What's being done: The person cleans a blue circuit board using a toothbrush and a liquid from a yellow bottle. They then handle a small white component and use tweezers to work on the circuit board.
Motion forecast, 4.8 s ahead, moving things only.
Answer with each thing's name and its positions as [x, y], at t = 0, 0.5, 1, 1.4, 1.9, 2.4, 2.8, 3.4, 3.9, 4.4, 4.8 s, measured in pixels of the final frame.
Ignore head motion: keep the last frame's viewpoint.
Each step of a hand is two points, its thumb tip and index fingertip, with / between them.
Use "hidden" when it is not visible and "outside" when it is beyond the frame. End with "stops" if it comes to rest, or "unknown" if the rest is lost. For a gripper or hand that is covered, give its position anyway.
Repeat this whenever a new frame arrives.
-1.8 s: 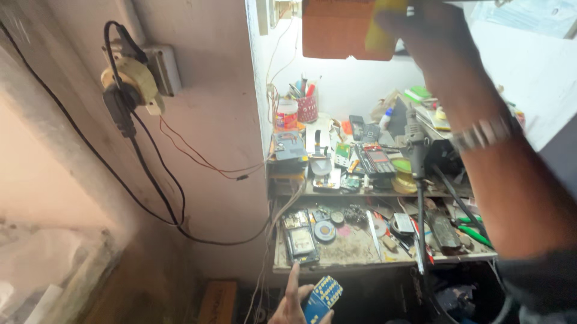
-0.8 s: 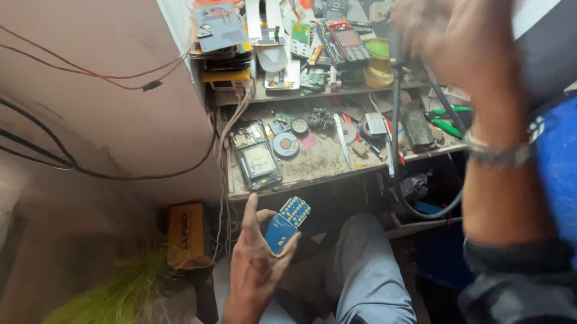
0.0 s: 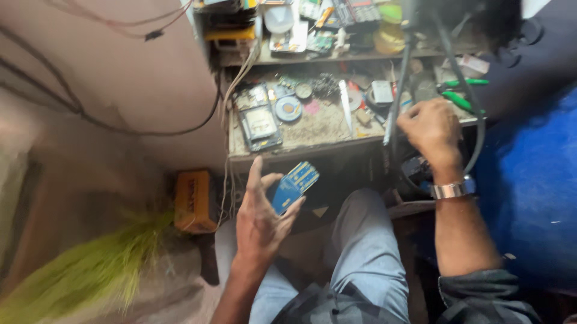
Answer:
blue circuit board: [295, 187] [294, 187] [296, 185] [293, 193] [290, 192] [289, 188] [290, 189] [287, 200] [292, 194] [290, 196] [296, 188]
red and white toothbrush: [410, 135] [408, 153] [315, 212] [328, 195] [334, 204] [308, 218] [303, 219] [328, 194] [316, 225] [326, 213] [357, 186]
left hand: [302, 200]/[255, 159] [304, 200]/[252, 162] [307, 203]/[250, 166] [307, 205]/[251, 169] [303, 203]/[249, 171] [300, 202]/[237, 174] [299, 202]/[234, 177] [300, 208]/[234, 183] [302, 206]/[237, 182] [300, 211]/[239, 182] [297, 201]/[277, 178]
right hand: [404, 115]/[411, 115] [425, 187]/[423, 168] [353, 217]/[348, 199] [356, 221]/[348, 205] [358, 227]/[352, 210] [348, 230]/[335, 213] [343, 231]/[330, 213] [349, 227]/[340, 208] [354, 236]/[344, 219] [357, 235]/[345, 220] [378, 213]/[379, 194]

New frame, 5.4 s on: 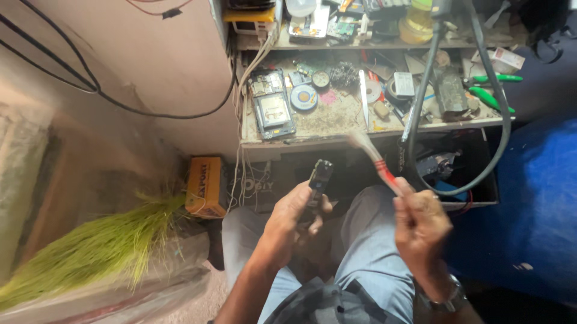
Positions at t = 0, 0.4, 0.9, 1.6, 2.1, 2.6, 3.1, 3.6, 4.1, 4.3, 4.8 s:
blue circuit board: [316, 187] [331, 156] [344, 125] [344, 120] [346, 125] [341, 123] [335, 125] stops
red and white toothbrush: [380, 167] [447, 110] hidden hidden hidden [433, 105] stops
white keypad membrane with square holes: hidden hidden hidden hidden [367, 38] [380, 80] [366, 154] [369, 173] [340, 201] [338, 195] [341, 190]
left hand: [305, 190]/[323, 192] [332, 175]/[311, 130] [331, 132]/[337, 89] [331, 131]/[333, 86] [335, 137]/[336, 92] [350, 130]/[340, 92] [342, 147]/[330, 117] [301, 229]/[302, 219] [333, 193]/[336, 194] [329, 188]/[332, 192] [329, 187]/[329, 197]
right hand: [395, 199]/[395, 179] [454, 136]/[459, 121] [412, 81]/[410, 72] [337, 27]/[341, 24] [380, 31]/[375, 36] [395, 83]/[389, 81] [378, 152]/[373, 151] [379, 171]/[375, 173] [351, 195]/[344, 195] [356, 193]/[348, 194] [357, 191]/[354, 196]

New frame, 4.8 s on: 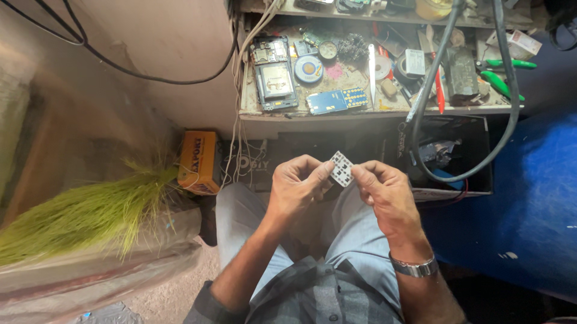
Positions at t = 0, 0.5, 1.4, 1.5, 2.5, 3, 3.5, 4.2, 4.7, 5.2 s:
white keypad membrane with square holes: [341, 168] [338, 168] [339, 172] [341, 174] [389, 119] [389, 51] [386, 56] stops
left hand: [329, 164]/[329, 174] [323, 161]/[324, 173] [330, 169]/[334, 168] [332, 169]/[336, 170] [292, 183]/[290, 194] [265, 207]/[265, 202] [253, 213]/[249, 208] stops
right hand: [357, 170]/[353, 175] [354, 171]/[344, 174] [353, 177]/[346, 185] [353, 177]/[346, 185] [394, 129]/[395, 127] [388, 65]/[395, 56] [395, 54]/[395, 42] [340, 3]/outside outside [309, 2]/outside

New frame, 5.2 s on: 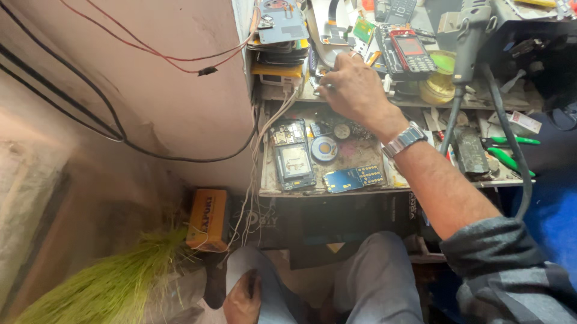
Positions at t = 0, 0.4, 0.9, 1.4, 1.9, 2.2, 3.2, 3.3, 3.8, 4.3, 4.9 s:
white dotted keypad dome sheet: hidden hidden hidden [333, 59] [345, 166] [353, 163] [358, 166] [362, 164] [379, 161] [389, 165] [403, 170]
left hand: [257, 278]/[253, 269] [257, 278]/[253, 271] [254, 280]/[251, 272] [255, 281]/[252, 273] [326, 192]/[315, 176] [349, 172]/[341, 160] [349, 181]/[348, 172] [351, 182]/[350, 175] [293, 160]/[287, 147] [292, 156]/[281, 139] [299, 160]/[288, 142]
right hand: [322, 90]/[324, 85] [305, 90]/[334, 81] [320, 83]/[332, 79] [339, 49]/[339, 56] [361, 158]/[348, 156] [366, 167]/[350, 168] [377, 163]/[372, 160] [381, 161]/[375, 159] [396, 158]/[387, 156] [402, 159]/[390, 165] [417, 165]/[408, 167]

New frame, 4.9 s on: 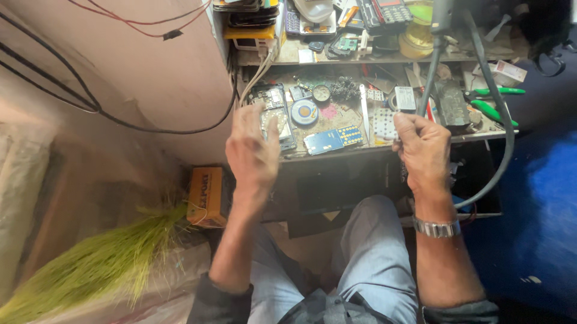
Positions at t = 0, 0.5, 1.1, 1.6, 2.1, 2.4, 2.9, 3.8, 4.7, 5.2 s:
blue circuit board: [333, 140] [333, 140] [333, 140] [333, 140] [333, 140] [333, 140] [333, 140] [333, 140] [320, 180] [322, 201]
white dotted keypad dome sheet: [385, 124] [351, 182] [343, 181] [342, 187] [345, 190] [345, 193] [336, 196] [328, 199] hidden hidden
left hand: [276, 120]/[264, 103] [344, 179]/[341, 171] [334, 179]/[323, 156] [335, 186]/[322, 155] [337, 195]/[332, 171] [338, 196]/[337, 181] [328, 198]/[326, 186] [317, 202]/[317, 194] [312, 182]/[313, 180] [314, 178]/[319, 193]
right hand: [398, 117]/[390, 121] [362, 173]/[354, 176] [364, 172]/[351, 175] [357, 180]/[351, 180] [357, 179]/[350, 184] [357, 182]/[348, 186] [362, 185]/[357, 193] [355, 169]/[359, 142] [348, 200]/[345, 163] [350, 209]/[334, 204]

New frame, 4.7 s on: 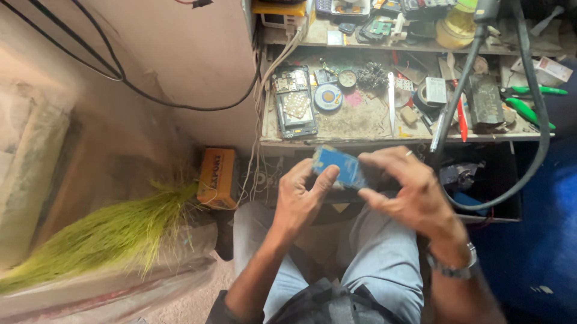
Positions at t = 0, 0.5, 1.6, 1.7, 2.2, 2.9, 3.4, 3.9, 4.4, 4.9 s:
blue circuit board: [340, 168] [339, 190] [356, 126] stops
left hand: [332, 170]/[332, 168] [333, 166]/[336, 182] [328, 173]/[318, 146] [326, 174]/[314, 151] [328, 178]/[331, 170] [327, 185]/[329, 174] [317, 173]/[319, 164] [322, 183]/[312, 159] [325, 188]/[325, 179] [327, 192]/[310, 156]
right hand: [367, 192]/[368, 154] [367, 201]/[350, 195] [367, 132]/[365, 132] [365, 131]/[370, 132] [336, 175]/[335, 165] [335, 178]/[336, 169] [342, 191]/[345, 184] [336, 191]/[338, 181] stops

